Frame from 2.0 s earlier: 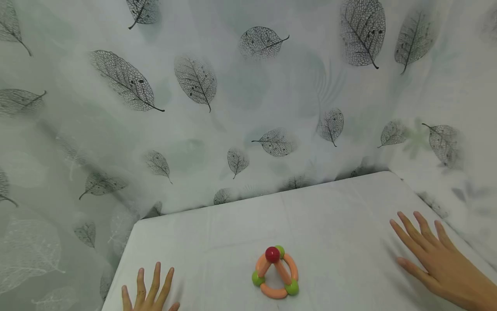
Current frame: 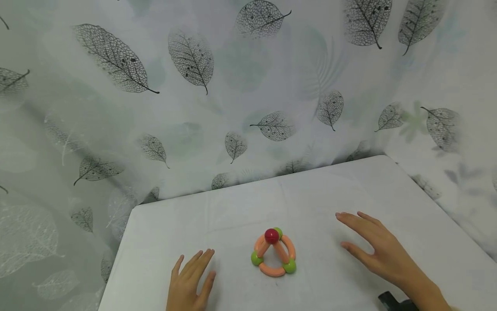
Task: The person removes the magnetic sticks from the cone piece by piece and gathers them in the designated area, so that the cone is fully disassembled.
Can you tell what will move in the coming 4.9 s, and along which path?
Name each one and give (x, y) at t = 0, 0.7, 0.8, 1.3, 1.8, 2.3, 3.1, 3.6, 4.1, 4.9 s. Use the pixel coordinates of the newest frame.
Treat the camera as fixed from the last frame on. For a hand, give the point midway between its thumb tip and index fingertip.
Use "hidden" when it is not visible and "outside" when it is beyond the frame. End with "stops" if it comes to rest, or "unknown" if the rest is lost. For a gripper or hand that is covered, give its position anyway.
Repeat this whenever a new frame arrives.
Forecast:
red magnetic ball: (272, 236) (272, 236) (272, 236) (272, 236) (272, 236) (272, 236) (272, 237) (273, 238) (273, 239) (281, 232)
left hand: (216, 262) (234, 255) (237, 254) (250, 249) (256, 245) (262, 250) (264, 252) stops
right hand: (344, 232) (313, 237) (309, 238) (289, 239) (278, 238) (272, 239) (272, 240) (271, 242) (272, 242) (279, 233)

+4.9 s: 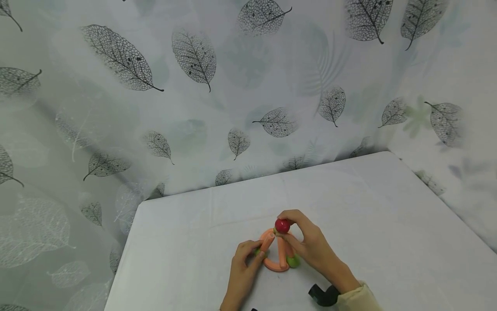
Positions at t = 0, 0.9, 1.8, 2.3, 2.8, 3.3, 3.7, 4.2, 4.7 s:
red magnetic ball: (282, 225) (295, 217) (295, 223) stops
left hand: (267, 248) (266, 247) (266, 247) (266, 246) (267, 248) (264, 244) (266, 257) (276, 264) (276, 265)
right hand: (280, 227) (295, 219) (296, 225) (296, 226) (298, 227) (294, 244) (290, 251) stops

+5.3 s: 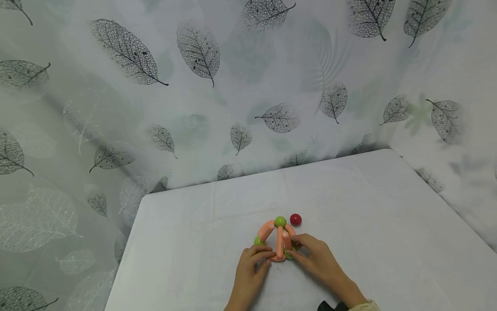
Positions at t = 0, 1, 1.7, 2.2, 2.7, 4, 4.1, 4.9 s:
straight orange magnetic stick: (287, 241) (297, 226) (309, 218) stops
left hand: (276, 258) (275, 259) (274, 259) (273, 259) (265, 253) (259, 239) stops
right hand: (290, 248) (304, 234) (317, 228) (319, 228) (319, 230) (303, 230) (297, 232) (276, 233)

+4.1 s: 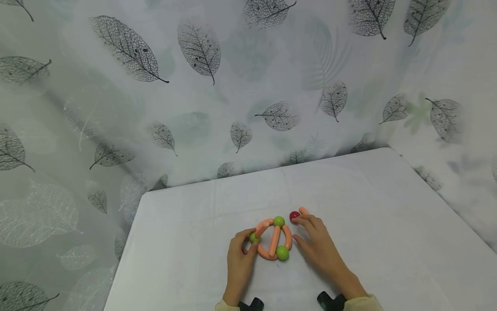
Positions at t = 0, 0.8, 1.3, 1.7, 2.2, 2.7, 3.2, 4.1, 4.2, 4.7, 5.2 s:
straight orange magnetic stick: (275, 240) (273, 240) (273, 241) (274, 233) (281, 222) (282, 220) (285, 219) (305, 202) (307, 201) (314, 203) (315, 207)
right hand: (296, 229) (276, 230) (277, 233) (277, 227) (280, 224) (281, 224) (283, 221) (308, 209) (313, 208) (323, 210) (324, 212)

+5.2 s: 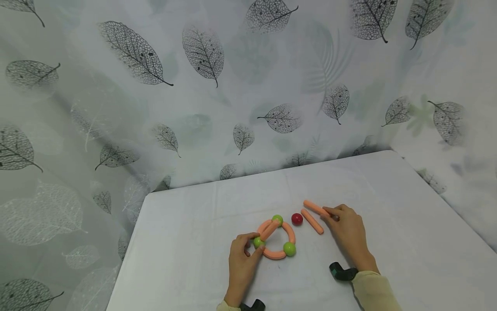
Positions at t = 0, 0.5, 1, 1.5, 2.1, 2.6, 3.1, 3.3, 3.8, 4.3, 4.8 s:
straight orange magnetic stick: (269, 231) (271, 231) (272, 230) (272, 230) (272, 230) (272, 229) (273, 230) (273, 232) (274, 235) (277, 233) (291, 230)
right hand: (326, 214) (326, 215) (326, 213) (310, 217) (296, 221) (284, 224) (280, 227) (279, 228) (279, 233) (282, 232) (298, 228)

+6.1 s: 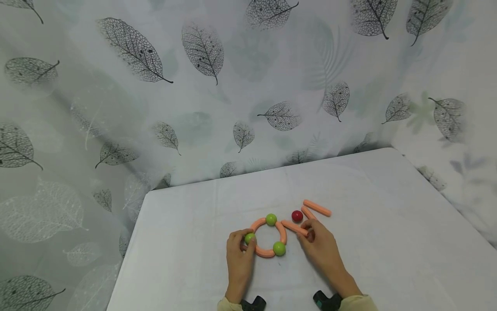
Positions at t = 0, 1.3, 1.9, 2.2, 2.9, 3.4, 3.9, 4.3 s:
green magnetic ball: (280, 249) (280, 249) (278, 245) (278, 246) (280, 248) (284, 246) (287, 239) (286, 239)
left hand: (256, 235) (277, 249) (276, 252) (275, 253) stops
right hand: (302, 232) (290, 237) (281, 243) (277, 247) (279, 249) (283, 247) (286, 239) (285, 239)

